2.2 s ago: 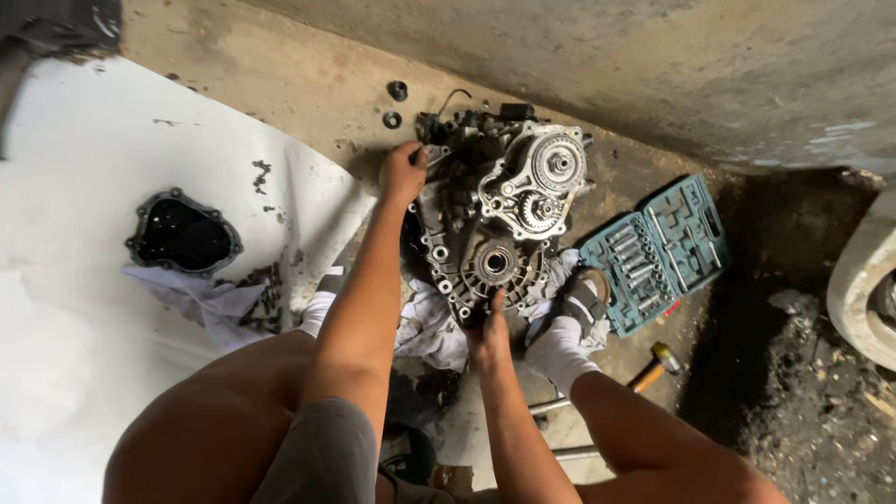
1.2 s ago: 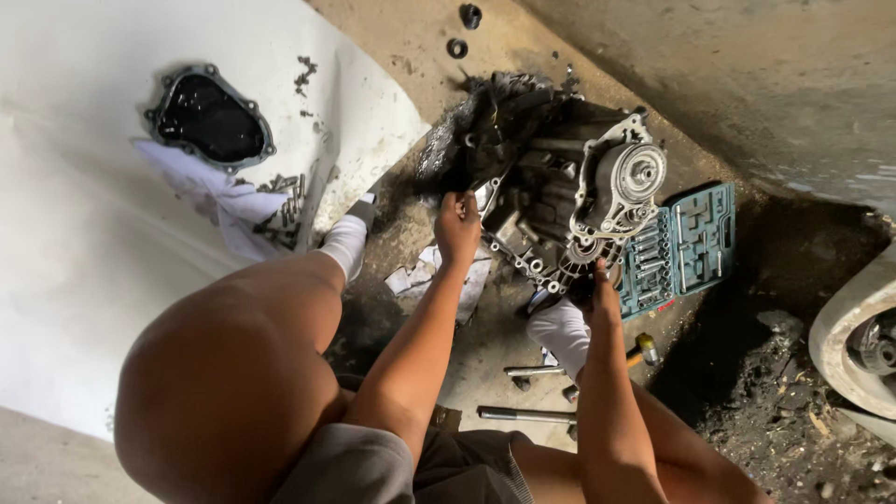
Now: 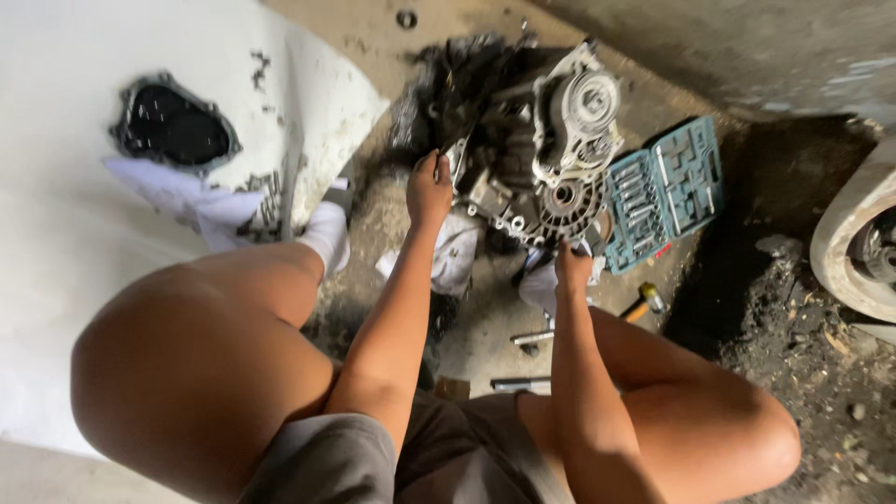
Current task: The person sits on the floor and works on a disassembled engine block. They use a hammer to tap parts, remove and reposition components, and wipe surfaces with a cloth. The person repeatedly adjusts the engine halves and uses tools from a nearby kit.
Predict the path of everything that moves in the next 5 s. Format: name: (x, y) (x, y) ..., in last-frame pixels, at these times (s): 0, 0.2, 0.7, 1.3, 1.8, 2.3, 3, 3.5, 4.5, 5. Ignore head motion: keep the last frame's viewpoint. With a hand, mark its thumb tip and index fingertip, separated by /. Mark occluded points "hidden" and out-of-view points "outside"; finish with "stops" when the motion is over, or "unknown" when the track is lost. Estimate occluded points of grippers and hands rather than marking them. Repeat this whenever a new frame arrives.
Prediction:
metal engine gearbox housing: (525, 147) (528, 143) (535, 147) (547, 165) stops
left hand: (449, 143)/(440, 133) (477, 131)/(466, 128) (475, 135)/(464, 138) (563, 135)/(541, 99) (534, 159)/(508, 134) (561, 118)/(515, 97) (545, 90)/(513, 106) (548, 129)/(530, 50) (532, 148)/(551, 55) (567, 135)/(558, 68)
right hand: (564, 214)/(575, 210) (626, 216)/(624, 212) (798, 218)/(796, 215) (743, 235)/(735, 222) (697, 169)/(717, 149) (684, 185)/(691, 180) (725, 198)/(733, 205) (716, 230)/(727, 231) (711, 195)/(728, 194) unknown

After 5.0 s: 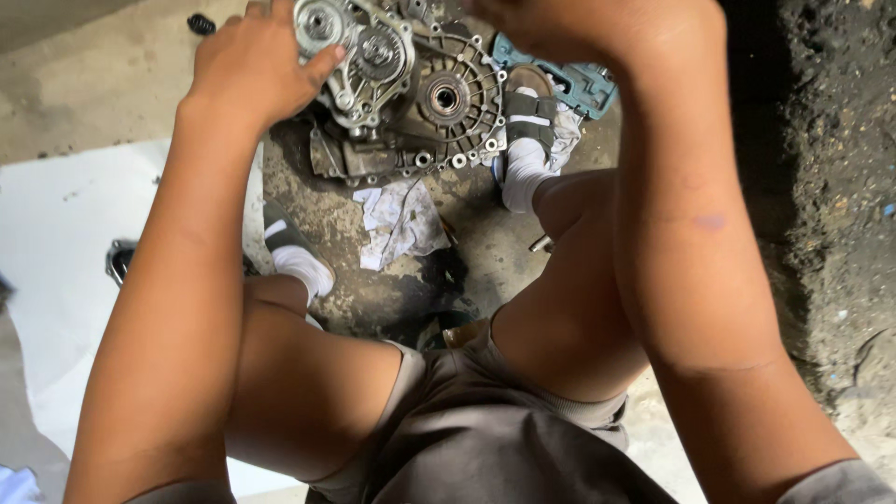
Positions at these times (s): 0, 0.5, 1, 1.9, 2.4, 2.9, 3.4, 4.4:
metal engine gearbox housing: (395, 87) (395, 87) (395, 87) (384, 77) (402, 53) (362, 62) (362, 74) (375, 92)
left hand: (339, 54)/outside (300, 104)/(242, 55) (266, 84)/(224, 72) (307, 97)/(296, 78) outside outside (295, 167)/(316, 187) (258, 76)/(257, 90)

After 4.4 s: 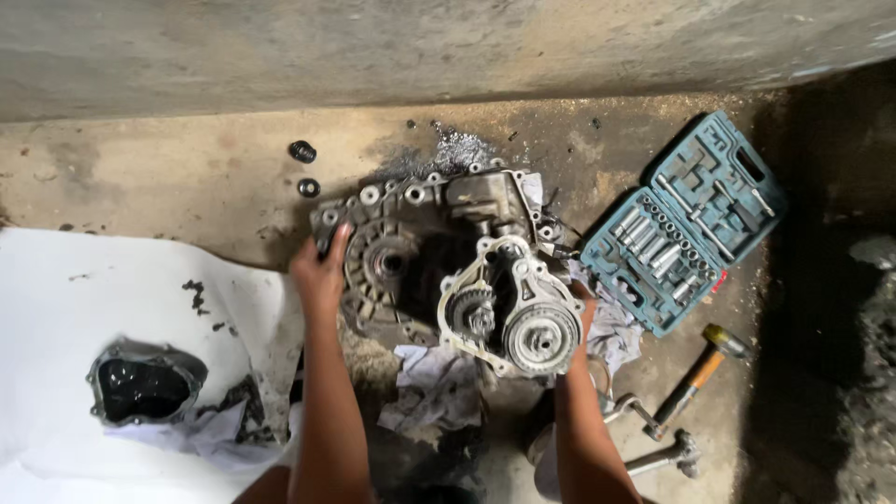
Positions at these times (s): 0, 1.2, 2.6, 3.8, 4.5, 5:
left hand: (345, 230)/(336, 233) (419, 413)/(388, 332) (507, 324)/(501, 273) (490, 330)/(519, 288) (506, 317)/(497, 276) (482, 410)/(458, 364)
right hand: (544, 273)/(539, 274) (715, 428)/(726, 397) (797, 496)/(818, 478) unknown

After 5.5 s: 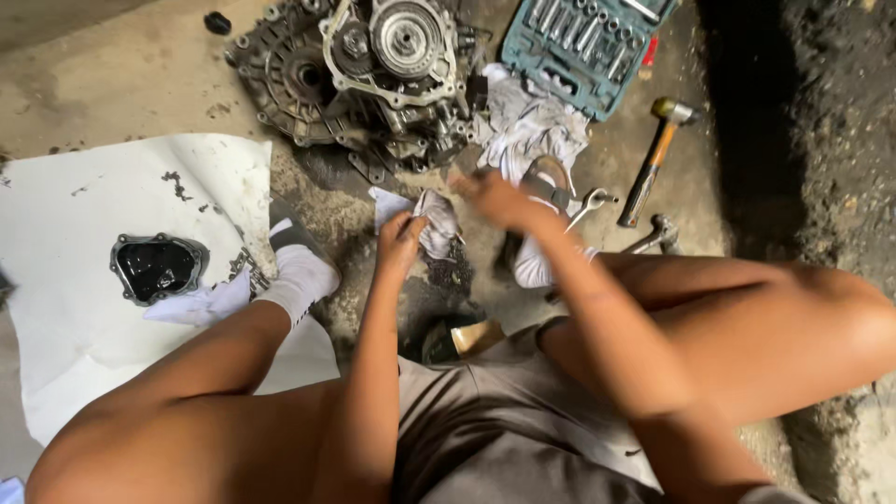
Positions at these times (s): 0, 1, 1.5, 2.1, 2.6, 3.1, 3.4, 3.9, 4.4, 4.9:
small stained white rag: (420, 220) (404, 244) (420, 231) (426, 250) (411, 240) (423, 244) (412, 236) (403, 241) stops
left hand: (428, 213)/(429, 222) (396, 219)/(415, 231) (455, 234)/(456, 238) (453, 250)/(451, 257) (430, 252)/(425, 253) (417, 254)/(411, 246) (398, 247)/(366, 233) (361, 177)/(354, 178) (231, 69)/(260, 111) (242, 54)/(273, 103)
right hand: (458, 182)/(474, 187) (404, 213)/(377, 225) (440, 204)/(416, 223) (448, 190)/(426, 223) (413, 224)/(402, 238) (427, 223)/(427, 236) (415, 230)/(428, 236) (427, 197)/(425, 210) (483, 105)/(471, 127) (487, 99)/(473, 118)

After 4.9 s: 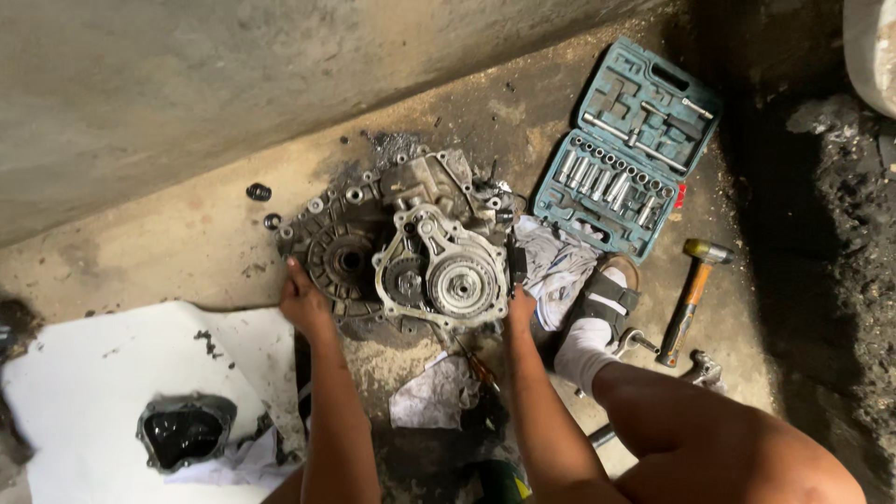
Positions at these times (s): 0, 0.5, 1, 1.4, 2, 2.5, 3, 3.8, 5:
metal engine gearbox housing: (409, 249) (403, 250) (403, 247) (403, 255) (471, 280) (428, 230) (430, 229) (392, 241) (462, 244)
left hand: (286, 242)/(312, 276) (296, 217)/(304, 259) (295, 195)/(296, 244) (321, 213)/(314, 230) (370, 290)/(383, 333) (363, 292)/(374, 295) (366, 300)/(383, 299) (349, 331)/(350, 327) (465, 201)/(441, 152)
right hand: (520, 257)/(505, 269) (505, 264)/(492, 267) (509, 272)/(490, 264) (519, 279)/(500, 273) (597, 252)/(602, 254) (539, 148)/(560, 166) (550, 147)/(560, 163) (463, 114)/(492, 115) (675, 360)/(682, 361)

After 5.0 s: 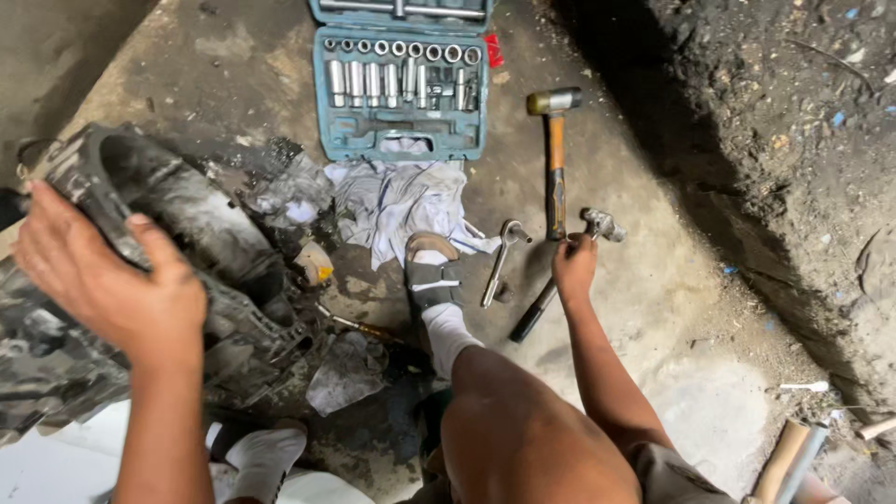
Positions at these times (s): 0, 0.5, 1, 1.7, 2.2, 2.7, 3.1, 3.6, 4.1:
metal engine gearbox housing: (147, 287) (128, 281) (136, 264) (132, 274) (146, 267) (126, 273) (132, 272) (125, 279) (119, 287)
orange-handled mallet: (556, 157) (555, 151) (290, 206) (263, 237) (270, 229) (316, 204) (298, 214) (336, 152) (378, 100)
right hand: (561, 225)/(568, 222) (539, 182)/(551, 181) (360, 275)/(345, 238) (330, 277)/(320, 245) (329, 269)/(317, 242) (357, 256)/(349, 234) (350, 257)/(342, 237) (376, 225)/(374, 206) (386, 186)/(383, 172)

